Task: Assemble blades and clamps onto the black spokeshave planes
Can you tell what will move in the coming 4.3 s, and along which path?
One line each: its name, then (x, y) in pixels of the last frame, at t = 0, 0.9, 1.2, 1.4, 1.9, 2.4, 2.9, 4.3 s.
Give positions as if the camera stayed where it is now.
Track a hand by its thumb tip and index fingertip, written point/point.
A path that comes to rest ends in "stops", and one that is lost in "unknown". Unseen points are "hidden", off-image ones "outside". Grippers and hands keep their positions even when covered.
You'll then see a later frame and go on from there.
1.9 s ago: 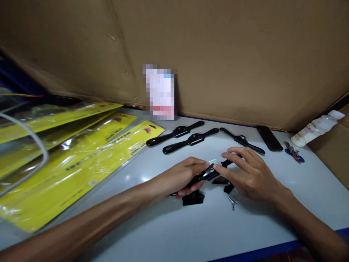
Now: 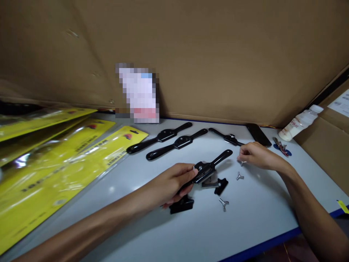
black spokeshave plane: (204, 172) (204, 177) (202, 179) (202, 178) (201, 180) (203, 181) (202, 182) (205, 185)
black clamp plate: (203, 170) (204, 175) (204, 176) (204, 176) (203, 177) (203, 178) (201, 179) (204, 182)
silver wing screw: (242, 162) hidden hidden hidden hidden (203, 174) (202, 175) (205, 178)
left hand: (205, 170)/(189, 186) (206, 173)/(194, 185) (205, 175)/(194, 187) (206, 175)/(194, 184) (205, 177)/(194, 187) (206, 177)/(195, 186) (210, 182)/(193, 191) (210, 182)/(194, 189)
right hand: (239, 157)/(245, 162) (204, 164)/(206, 170) (205, 168)/(204, 177) (208, 165)/(203, 175) (203, 169)/(200, 179) (207, 177)/(198, 172) (203, 176)/(207, 183) (216, 174)/(209, 180)

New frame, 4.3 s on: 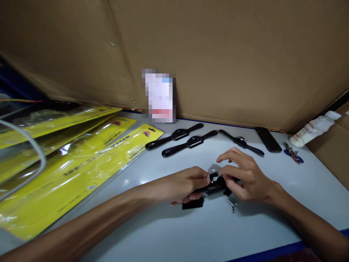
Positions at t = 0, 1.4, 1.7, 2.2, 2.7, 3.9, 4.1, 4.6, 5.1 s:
left hand: (221, 182)/(205, 188) (218, 182)/(202, 188) (216, 182)/(204, 188) (216, 183)/(204, 189) (219, 186)/(205, 190) (213, 175)/(197, 188) (213, 175)/(198, 188) (215, 178)/(197, 188) (216, 181)/(204, 190)
right hand: (227, 174)/(219, 180) (229, 176)/(209, 176) (233, 172)/(219, 179) (231, 174)/(214, 176) (229, 174)/(215, 182) (229, 181)/(216, 177) (227, 180)/(218, 182) (227, 181)/(211, 177) (228, 181)/(210, 178)

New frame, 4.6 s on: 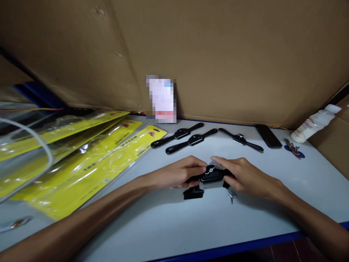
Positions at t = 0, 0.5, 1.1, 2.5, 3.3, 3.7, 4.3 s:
black spokeshave plane: (212, 175) (213, 175) (214, 173) (234, 145) stops
black spokeshave plane: (195, 139) (195, 139) (195, 139) (196, 137) (205, 144) (203, 145) (202, 146)
black clamp plate: (212, 173) (213, 173) (214, 170) (235, 144) (235, 144) hidden hidden
black clamp plate: (193, 193) (193, 193) (193, 193) (198, 187) (220, 169) (219, 164) (217, 157)
silver wing screw: (211, 170) (212, 170) (212, 172) (236, 142) hidden hidden hidden
slotted steel blade: hidden hidden hidden hidden hidden (221, 158) (234, 162)
left hand: (213, 171)/(198, 180) (214, 174)/(204, 183) (217, 175)/(208, 181) (195, 139)/(190, 146) (208, 147)/(199, 156) stops
right hand: (226, 175)/(210, 171) (227, 175)/(210, 172) (214, 167)/(221, 167) (201, 189)/(196, 187) (222, 171)/(215, 166) (225, 158)/(219, 163) (241, 154)/(239, 158)

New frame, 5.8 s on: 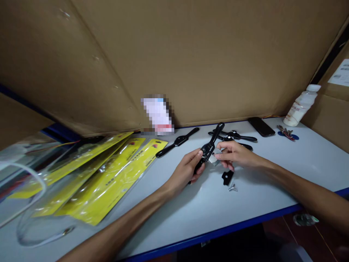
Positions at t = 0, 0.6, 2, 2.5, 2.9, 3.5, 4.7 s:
black spokeshave plane: (207, 151) (210, 154) (203, 149) (205, 151) (210, 155) (216, 162) (214, 161)
black clamp plate: (213, 154) (213, 154) (213, 154) (222, 149) (219, 152) (214, 160) (213, 159)
slotted steel blade: (214, 156) (208, 151) (200, 148) (203, 149) (208, 152) (212, 158) hidden
left hand: (207, 151)/(206, 161) (211, 155)/(211, 166) (202, 150)/(199, 160) (205, 152)/(202, 162) (208, 154)/(205, 166) (212, 160)/(208, 172) (211, 161)/(204, 173)
right hand: (213, 157)/(219, 157) (215, 156)/(217, 156) (216, 149)/(219, 147) (221, 146)/(227, 149) (217, 150)/(221, 148) (217, 154)/(212, 158) (239, 137)/(237, 140)

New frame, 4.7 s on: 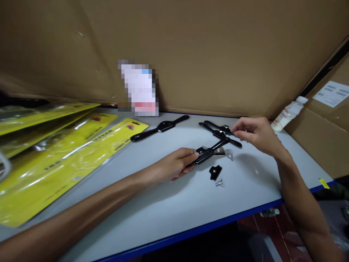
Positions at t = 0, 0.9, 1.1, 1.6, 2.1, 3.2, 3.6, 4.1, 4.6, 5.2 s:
silver wing screw: (230, 156) (215, 151) (206, 148) (199, 152) (199, 151) (203, 153) (202, 154) stops
left hand: (201, 153)/(191, 165) (204, 154)/(194, 166) (202, 154)/(194, 165) (202, 154)/(196, 165) (200, 156)/(204, 159) (200, 157)/(207, 158) (203, 159)/(207, 161) (202, 158)/(203, 162) stops
right hand: (235, 133)/(232, 136) (215, 149)/(212, 151) (206, 146)/(206, 150) (203, 149)/(199, 155) (203, 150)/(200, 153) (204, 148)/(208, 154) (202, 153)/(208, 156) (205, 151)/(206, 156) (202, 154)/(208, 163) (204, 153)/(211, 165)

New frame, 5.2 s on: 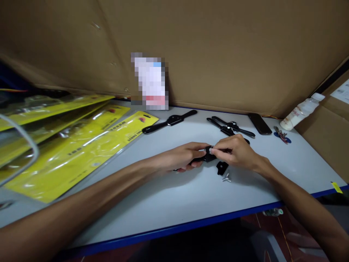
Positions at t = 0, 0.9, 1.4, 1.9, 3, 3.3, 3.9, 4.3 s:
black spokeshave plane: (210, 154) (211, 153) (211, 155) (211, 158) (240, 119) (232, 125) stops
black clamp plate: (209, 151) (211, 152) (211, 153) (211, 156) (240, 117) (232, 124) stops
silver wing screw: (210, 151) (210, 149) (211, 150) (211, 154) (241, 117) (234, 123) stops
right hand: (212, 148)/(218, 160) (211, 144)/(214, 151) (213, 144)/(214, 150) (211, 157)/(209, 152) (245, 117)/(243, 129) (239, 122)/(239, 130) (239, 123)/(239, 129) (239, 125)/(238, 128)

